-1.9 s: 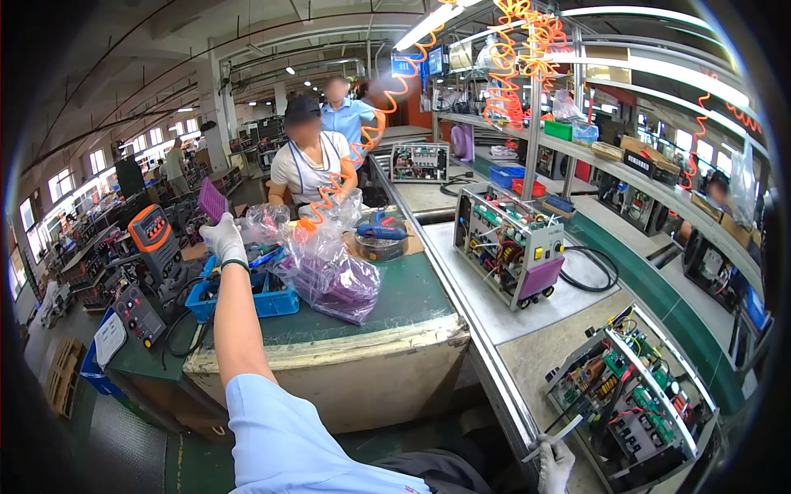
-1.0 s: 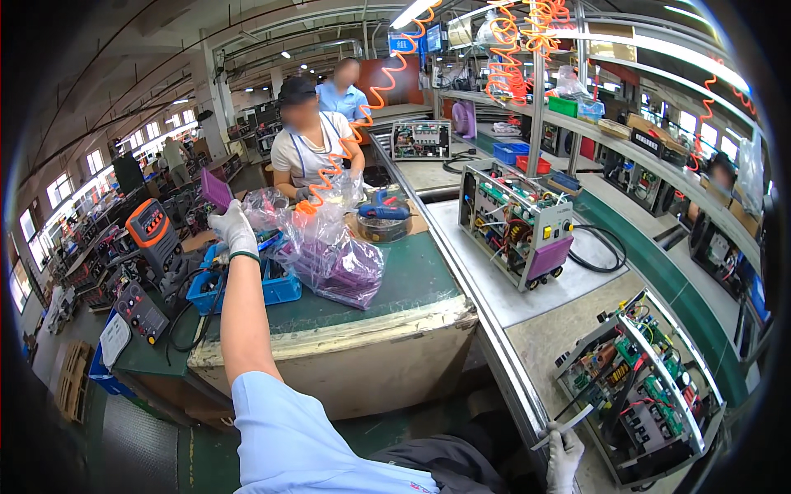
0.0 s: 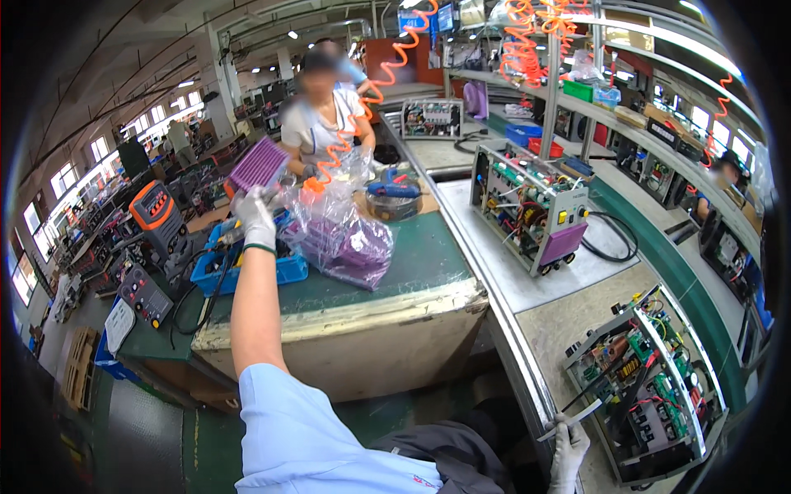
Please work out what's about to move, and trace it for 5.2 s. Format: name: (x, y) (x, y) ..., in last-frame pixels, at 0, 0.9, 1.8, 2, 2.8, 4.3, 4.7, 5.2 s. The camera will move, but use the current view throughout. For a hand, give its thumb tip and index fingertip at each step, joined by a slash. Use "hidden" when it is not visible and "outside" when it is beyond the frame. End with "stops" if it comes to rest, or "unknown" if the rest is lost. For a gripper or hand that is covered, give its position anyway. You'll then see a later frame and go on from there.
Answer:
purple slotted plastic panel: (258, 167) (360, 234) stops
thin white strip: (571, 420) (518, 412) (349, 300) stops
left hand: (257, 187)/(254, 186) (509, 411)/(516, 393) (414, 279)/(410, 258) (537, 334)/(545, 305) (575, 314)/(575, 303) (573, 299)/(574, 285) (575, 316)/(576, 293) (524, 353)/(526, 320)
right hand: (562, 423)/(558, 418) (521, 422)/(518, 421) (569, 477)/(571, 469) outside outside outside outside outside

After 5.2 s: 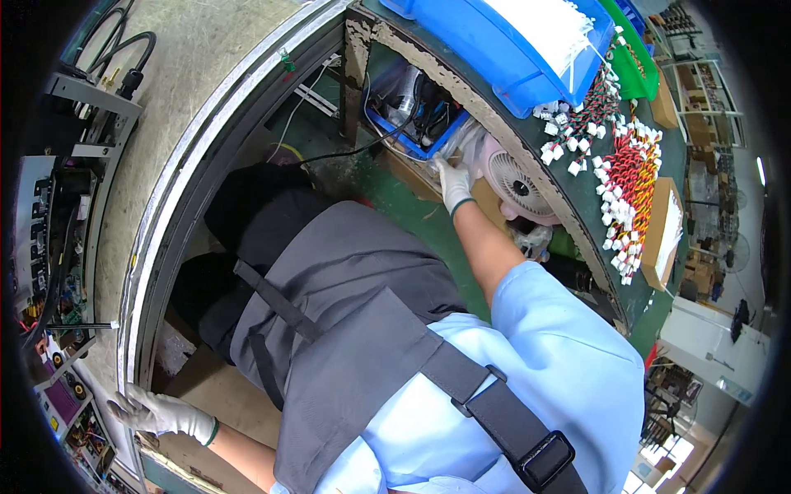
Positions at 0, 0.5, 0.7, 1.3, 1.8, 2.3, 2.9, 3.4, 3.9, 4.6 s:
clear bag of white-backed labels: (460, 144) (457, 168) (439, 170) (277, 249) (277, 255) (282, 254) (280, 258) (281, 259) (284, 257) (254, 274)
left hand: (125, 384)/(110, 399) (140, 360)/(116, 367) (164, 339)/(133, 339) (252, 281)/(244, 238) (257, 284)/(247, 252) (264, 280)/(252, 253) (282, 289)/(252, 257) (280, 288)/(250, 255) (283, 286)/(254, 253) (235, 314)/(212, 259)
right hand: (437, 156)/(450, 156) (448, 196)/(448, 189) (435, 209)/(432, 200) (343, 240)/(329, 240) (347, 241)/(321, 239) (340, 232)/(324, 236) (339, 229)/(322, 229) (335, 233)/(319, 234) (336, 231)/(319, 234) (340, 275)/(299, 193)

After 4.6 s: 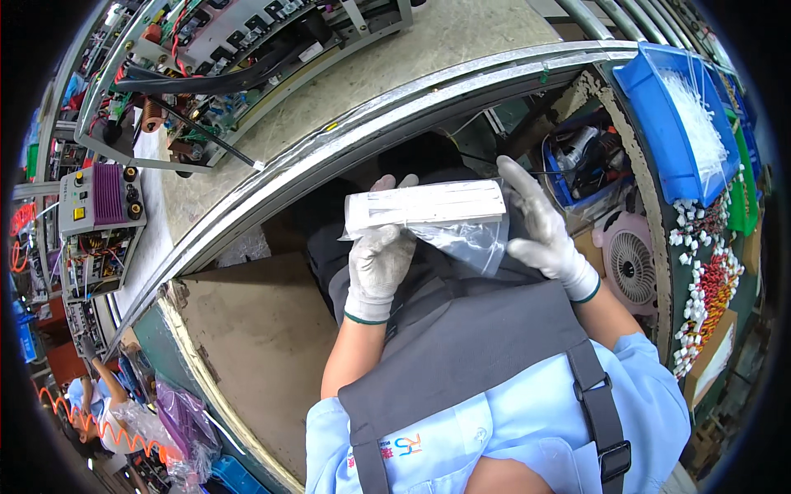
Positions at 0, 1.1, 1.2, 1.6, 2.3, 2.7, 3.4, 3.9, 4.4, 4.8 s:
clear bag of white-backed labels: (428, 210) (437, 219) (438, 219) (445, 221) (444, 225) (444, 224) (428, 215) (442, 212) stops
left hand: (395, 231)/(389, 179) (403, 220)/(406, 202) (406, 219)/(410, 202) (399, 214)/(412, 200) (392, 210)/(406, 205) (391, 211)/(409, 204) (391, 208)/(410, 205) (381, 207)/(397, 200) (390, 207)/(400, 200) (422, 216)/(411, 201)
right hand: (509, 246)/(508, 168) (489, 210)/(482, 199) (493, 205)/(483, 202) (499, 201)/(483, 209) (498, 186)/(494, 211) (499, 179)/(491, 206) (477, 227)/(470, 202) (492, 200)/(476, 210) stops

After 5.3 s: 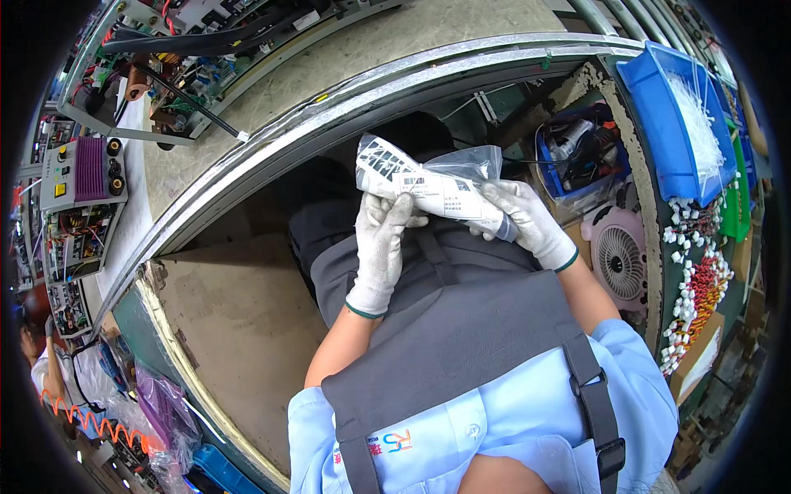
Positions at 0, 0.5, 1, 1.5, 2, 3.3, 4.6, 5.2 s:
clear bag of white-backed labels: (435, 189) (437, 190) (439, 188) (422, 187) (239, 234) (149, 339) (149, 344) (146, 338)
left hand: (404, 193)/(401, 182) (401, 191)/(399, 182) (391, 190)/(394, 180) (371, 199)/(371, 183) (217, 282)/(219, 248) (214, 410)/(210, 405) (196, 485)/(191, 487) (236, 435)/(235, 433)
right hand: (487, 187)/(468, 196) (487, 187)/(470, 195) (484, 185)/(465, 196) (481, 177)/(463, 173) (321, 209)/(277, 180) (146, 317)/(143, 309) (140, 323)/(140, 313) (140, 317)/(139, 307)

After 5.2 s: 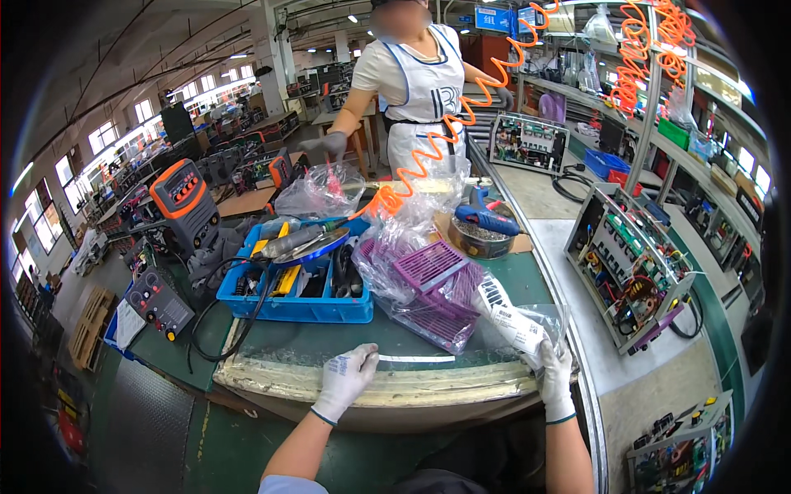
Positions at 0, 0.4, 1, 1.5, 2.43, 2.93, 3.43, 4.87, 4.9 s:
clear bag of dark rectangular panels: (320, 193) (320, 193) (320, 193) (320, 193) (320, 193) (320, 193) (320, 193) (299, 197) (297, 204)

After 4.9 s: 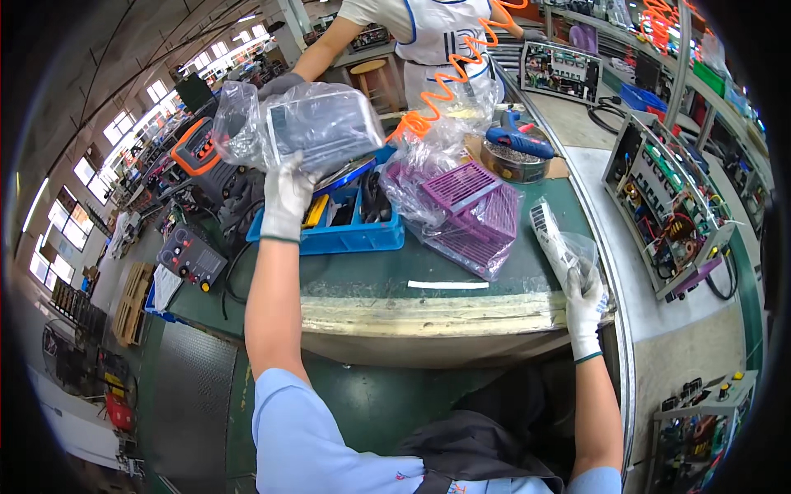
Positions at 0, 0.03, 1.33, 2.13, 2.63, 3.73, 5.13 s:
clear bag of white-backed labels: (562, 251) (560, 250) (582, 265) (566, 247) (559, 251) (548, 280) (543, 273)
clear bag of dark rectangular panels: (319, 128) (317, 135) (531, 361) (397, 280) (402, 289) stops
left hand: (296, 151)/(298, 140) (296, 160)/(299, 149) (478, 346)/(488, 303) (411, 309)/(409, 280) (413, 322)/(411, 313) (522, 281)/(553, 256) (520, 301)/(550, 281)
right hand: (571, 270)/(579, 257) (570, 270)/(578, 257) (573, 378)/(566, 359) (560, 279)/(588, 248) (572, 280)/(586, 257) (537, 325)/(533, 299) (573, 273)/(566, 279)

